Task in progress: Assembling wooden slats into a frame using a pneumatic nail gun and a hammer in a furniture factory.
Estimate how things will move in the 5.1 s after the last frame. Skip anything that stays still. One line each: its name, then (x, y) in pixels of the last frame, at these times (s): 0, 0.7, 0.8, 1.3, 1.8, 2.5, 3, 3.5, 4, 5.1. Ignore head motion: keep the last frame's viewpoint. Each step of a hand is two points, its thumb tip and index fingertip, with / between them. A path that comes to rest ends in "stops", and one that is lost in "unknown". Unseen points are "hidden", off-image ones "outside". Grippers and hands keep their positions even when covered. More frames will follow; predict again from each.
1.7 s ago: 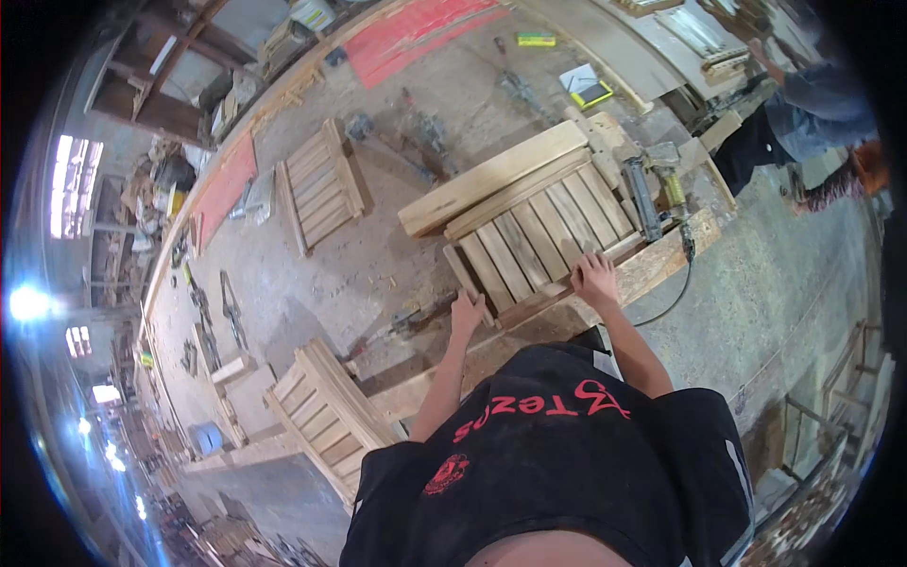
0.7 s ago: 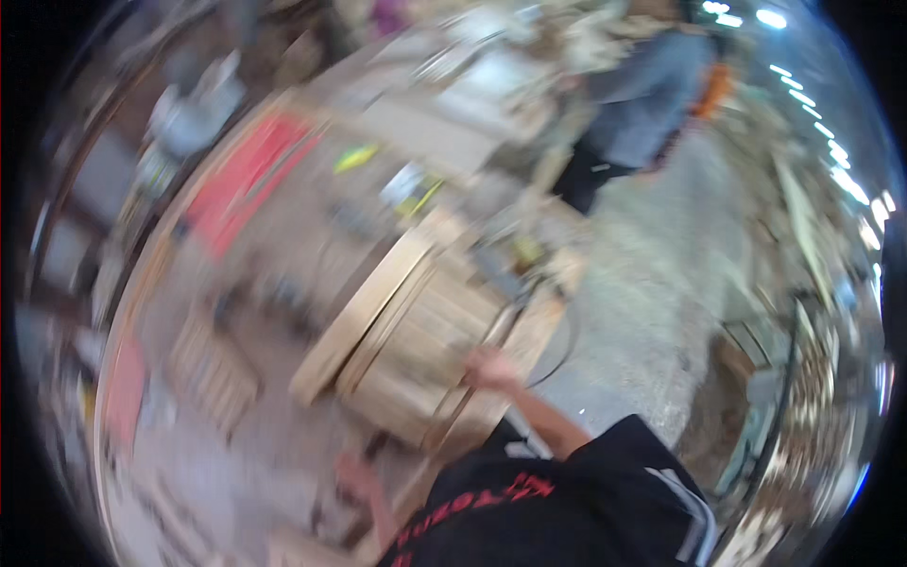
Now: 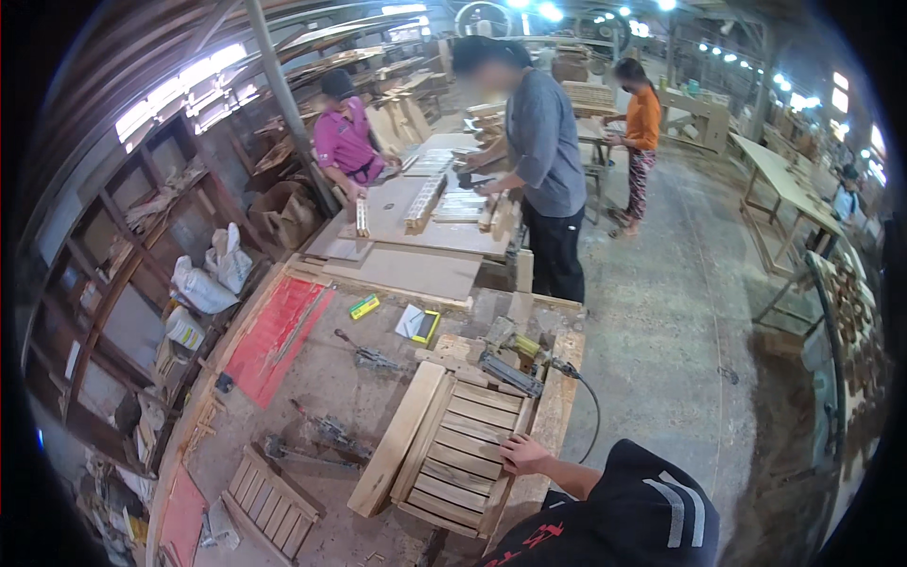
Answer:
left hand: (389, 510)/(389, 513) (432, 559)/(431, 566) (437, 556)/(433, 559) (426, 544)/(427, 551) outside (398, 553)/(404, 558) (406, 562)/(417, 562) (406, 556)/(418, 564) (433, 563)/(433, 565) (418, 542)/(420, 544)
right hand: (506, 462)/(506, 455) (506, 461)/(506, 454) (509, 463)/(509, 456) (510, 452)/(511, 447) (443, 554)/(418, 536) (463, 506)/(462, 505) (419, 539)/(421, 532) (466, 508)/(456, 492) (602, 451)/(603, 450) (527, 412)/(527, 409)

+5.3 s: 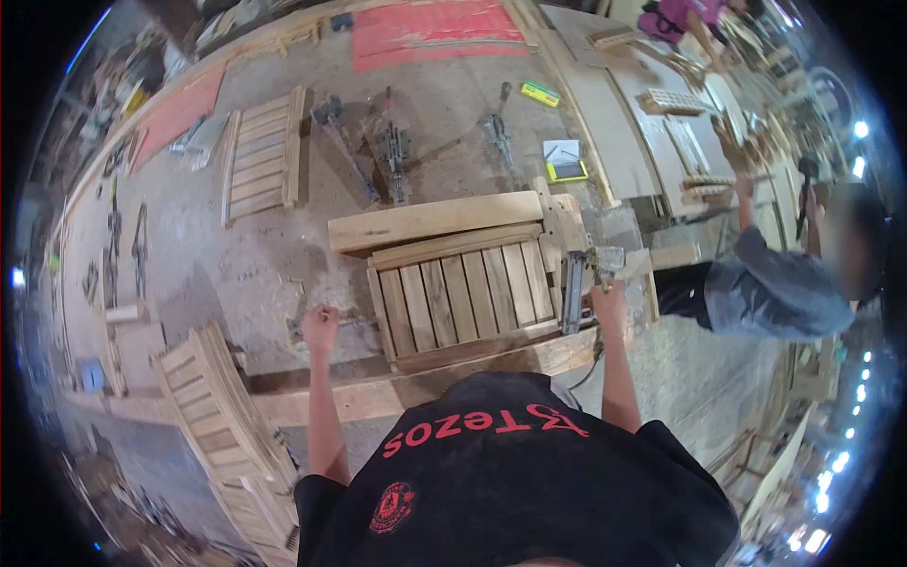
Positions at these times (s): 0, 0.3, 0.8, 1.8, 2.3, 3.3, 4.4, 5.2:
pneumatic nail gun: (591, 281) (593, 282) (605, 257) stops
left hand: (331, 311)/(329, 314) (318, 304)/(317, 309) (316, 318)/(314, 323) (311, 346)/(312, 351) (316, 335)/(318, 340) (314, 345)/(317, 349) (323, 345)/(322, 346) (318, 313)/(316, 318)
right hand: (589, 291)/(598, 288) (599, 289)/(613, 278) (573, 174)/(577, 165) unknown

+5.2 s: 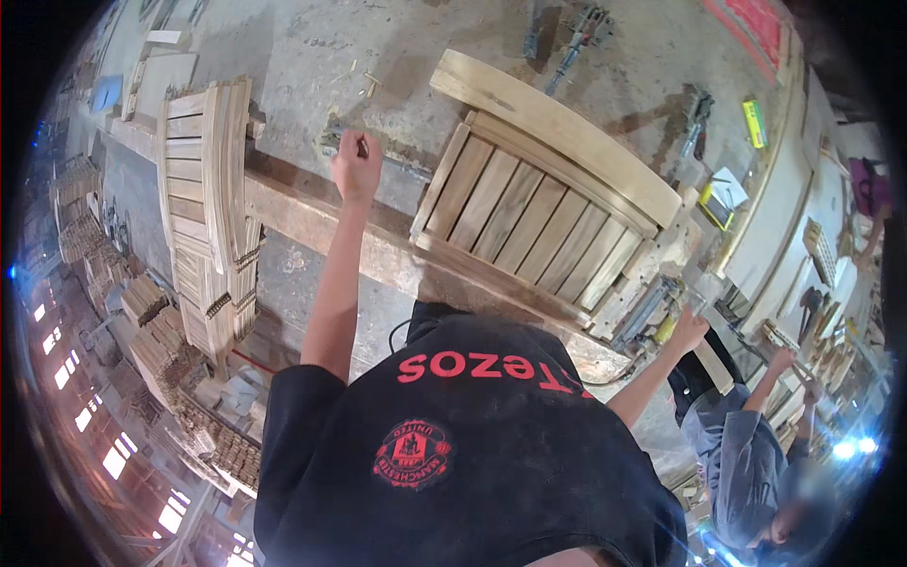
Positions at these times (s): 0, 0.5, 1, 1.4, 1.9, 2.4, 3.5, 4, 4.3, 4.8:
pneumatic nail gun: (663, 309) (665, 303) (650, 310) (655, 278) (652, 276) (624, 247) (526, 174) (512, 204) (467, 262) (459, 266)
left hand: (369, 137)/(364, 139) (385, 137)/(383, 134) (376, 134)/(374, 133) (378, 131)/(376, 131) (376, 129)/(374, 127) (381, 129)/(379, 127) (391, 127)/(392, 125) (392, 126)/(394, 125) stops
right hand: (687, 302)/(697, 306) (666, 304)/(683, 308) (667, 308)/(657, 303) (663, 266)/(652, 273) (651, 268)/(647, 270) (624, 244)/(619, 248) (531, 173)/(538, 179) (520, 211)/(526, 213) (487, 288)/(499, 277) (479, 295)/(482, 272)

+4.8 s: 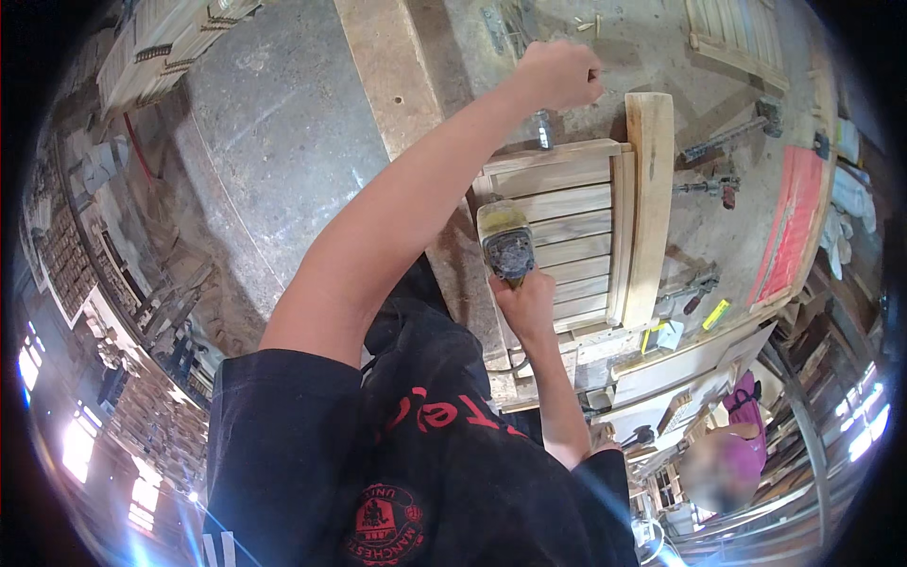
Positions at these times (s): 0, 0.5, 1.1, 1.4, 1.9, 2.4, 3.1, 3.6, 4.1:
pneumatic nail gun: (507, 244) (495, 279) (488, 295) (492, 337) (502, 347) (519, 367) (520, 367) (550, 373) (577, 386)
metal toggle clamp: (527, 64) (514, 73) hidden hidden hidden hidden hidden (512, 51) (511, 13)
left hand: (593, 86)/(584, 84) (583, 80)/(578, 75) (585, 76)/(566, 74) (584, 72)/(565, 73) (584, 65)/(568, 52) (575, 46)/(565, 40) (584, 54)/(573, 51) (520, 77)/(508, 56) (728, 208)/(731, 203)
right hand: (493, 279)/(510, 260) (492, 315)/(514, 290) (483, 325)/(513, 306) (485, 358)/(514, 337) (494, 369)/(518, 351) (503, 386)/(514, 378) (506, 387)/(515, 380) (552, 396)/(552, 400) (671, 314)/(673, 316)

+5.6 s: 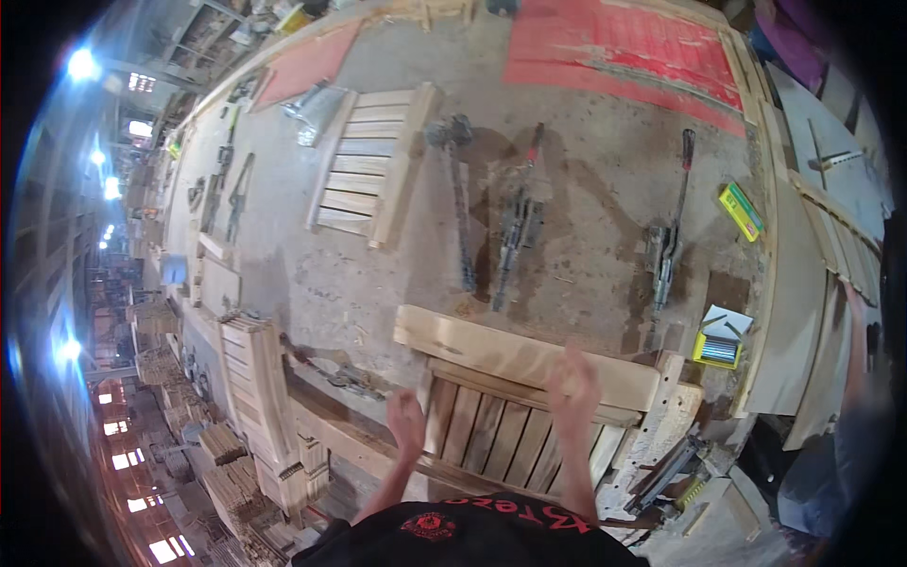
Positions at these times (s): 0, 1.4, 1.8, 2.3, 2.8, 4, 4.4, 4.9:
slatted wooden panel: (517, 439) (521, 439) (584, 460) (559, 444) (278, 387) (265, 383) stops
left hand: (416, 395)/(414, 392) (460, 423)/(440, 402) (497, 500)/(499, 486) (452, 494)/(465, 479) (228, 437)/(239, 431) (270, 433)/(277, 429) (203, 393)/(201, 402) (257, 323)/(259, 311)
right hand: (553, 367)/(574, 344) (585, 502)/(590, 494) (639, 422)/(639, 411) (623, 458)/(625, 443) (368, 366)/(390, 364) (255, 338)/(261, 320) (323, 273)/(343, 269) (402, 223)/(432, 212)

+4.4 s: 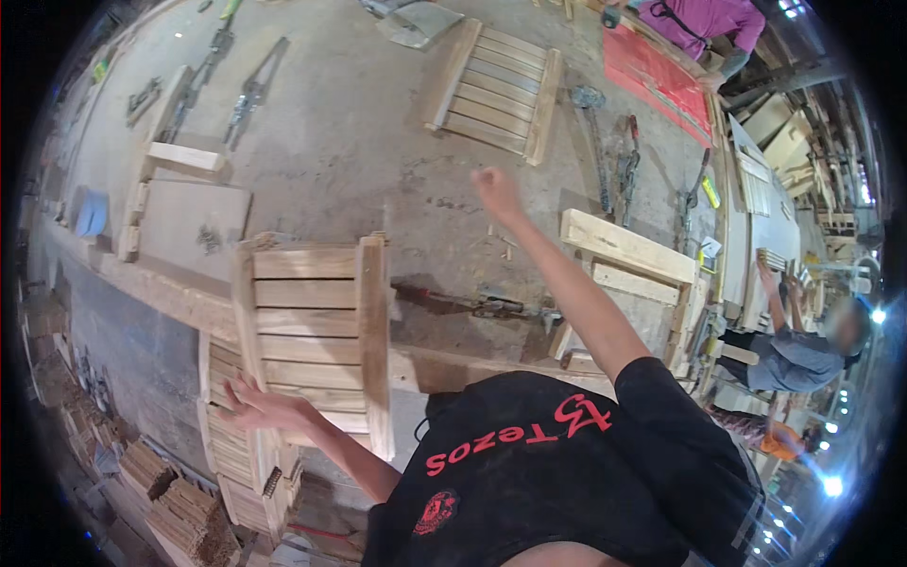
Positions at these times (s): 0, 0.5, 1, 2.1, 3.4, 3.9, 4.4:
slatted wooden panel with a grey slat: (495, 91) (495, 90) (496, 142) (608, 320) (626, 324) stops
metal toggle clamp: (496, 306) (496, 306) (496, 306) (496, 306) (453, 303) (510, 305) (519, 313)
left hand: (240, 386)/(220, 408) (403, 226)/(391, 212) (439, 210)/(434, 206) (567, 303)/(549, 309) (406, 285)/(393, 290) (444, 293)/(464, 305) (521, 344)/(503, 343)
right hand: (472, 175)/(482, 177) (521, 148)/(549, 146) (521, 192)/(516, 193) (628, 370)/(629, 367) stops

